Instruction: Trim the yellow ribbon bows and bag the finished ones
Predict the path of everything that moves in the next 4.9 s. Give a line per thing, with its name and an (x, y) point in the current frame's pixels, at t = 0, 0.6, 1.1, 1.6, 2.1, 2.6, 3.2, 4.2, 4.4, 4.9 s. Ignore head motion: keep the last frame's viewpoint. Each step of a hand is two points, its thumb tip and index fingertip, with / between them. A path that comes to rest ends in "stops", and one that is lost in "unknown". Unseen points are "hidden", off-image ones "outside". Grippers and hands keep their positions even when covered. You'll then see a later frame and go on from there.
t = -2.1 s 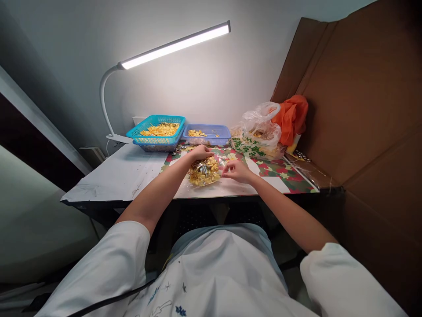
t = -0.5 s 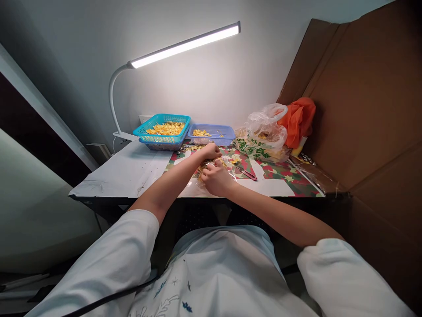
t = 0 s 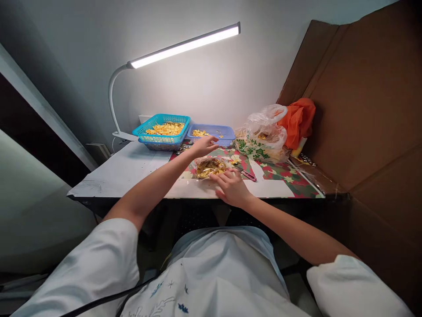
left hand: (214, 150)/(217, 146) (209, 186)/(211, 185) (195, 184)/(196, 184) (193, 184)/(192, 185) (193, 181)/(190, 184) (194, 178)/(191, 181) (195, 177)/(191, 179) (195, 179)/(189, 175) (197, 175)/(190, 179) (196, 171)/(190, 180)
right hand: (217, 190)/(210, 178) (236, 190)/(228, 167) (227, 180)/(226, 184) (232, 183)/(231, 184) (229, 181)/(234, 182) (227, 181)/(229, 182) (227, 178)/(229, 179) (227, 175)/(229, 176) stops

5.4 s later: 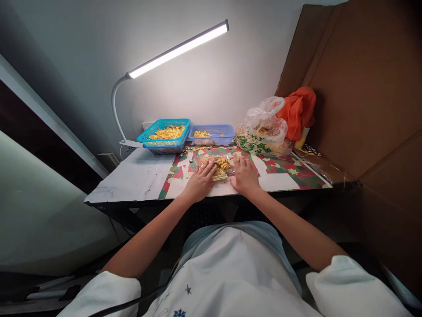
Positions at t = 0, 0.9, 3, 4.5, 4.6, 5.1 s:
clear bag of yellow bows: (218, 167) (210, 152) (166, 131) stops
left hand: (215, 181)/(218, 167) (194, 130)/(205, 145) unknown
right hand: (228, 178)/(229, 157) (211, 133)/(224, 141) (231, 171)/(229, 173) (227, 181)/(225, 182) (228, 178)/(226, 179) (207, 156)/(192, 158)

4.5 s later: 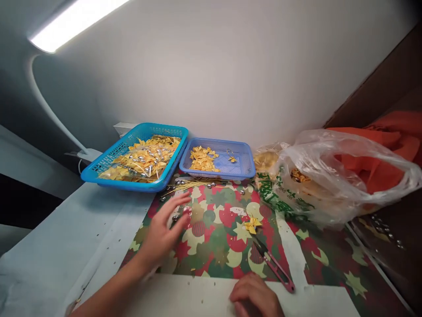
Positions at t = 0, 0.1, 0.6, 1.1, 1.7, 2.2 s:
pink thread snips: (274, 263) (274, 263) (274, 263) (268, 253) (315, 261) (315, 261)
yellow ribbon bow: (252, 225) (252, 225) (252, 225) (252, 225) (211, 197) (111, 233)
left hand: (185, 212)/(190, 199) (163, 196)/(172, 188) (188, 164)/(201, 151) (206, 277)/(214, 259) (206, 186)/(205, 196) (100, 224)/(102, 229)
right hand: (234, 299)/(230, 302) (237, 298)/(233, 303) (202, 250)/(170, 260) (265, 256)/(268, 249) outside/(185, 297) (196, 260)/(195, 218)

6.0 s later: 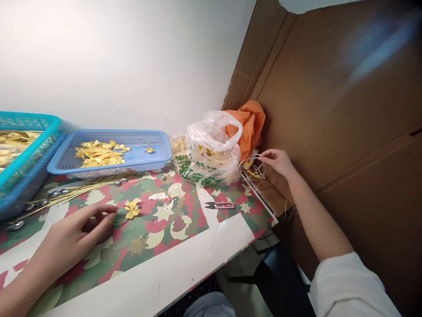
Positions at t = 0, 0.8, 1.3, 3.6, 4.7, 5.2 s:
thin white string: (254, 164) (258, 157) (258, 159) (232, 197) stops
white plastic bag with green print: (211, 151) (211, 151) (211, 151) (209, 139) (208, 145) (208, 145)
bunch of yellow ribbon bows: hidden hidden hidden (197, 152) (147, 216) (158, 214)
left hand: (117, 216)/(115, 212) (117, 218)/(119, 213) (117, 219)/(118, 212) (192, 157)/(183, 152) (124, 217)/(142, 192) (148, 244)/(140, 204)
right hand: (257, 159)/(260, 157) (264, 142)/(267, 143) (263, 152)/(264, 155) (189, 140)/(187, 136) (176, 218)/(172, 191) (226, 181)/(224, 181)

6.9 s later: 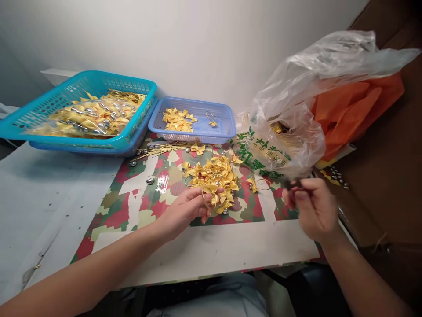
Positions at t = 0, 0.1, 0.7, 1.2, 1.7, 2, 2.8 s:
pink thread snips: (294, 185) (265, 195) (232, 195) (229, 199) (227, 199) stops
left hand: (216, 195)/(215, 202) (216, 195)/(217, 198) (213, 191)/(214, 190) (218, 202)/(219, 192) (214, 208)/(219, 188) stops
right hand: (290, 193)/(285, 190) (260, 199)/(265, 190) (232, 203)/(227, 195) (231, 206)/(226, 200) (228, 203)/(224, 199) (227, 204)/(228, 203) (226, 203)/(237, 210)

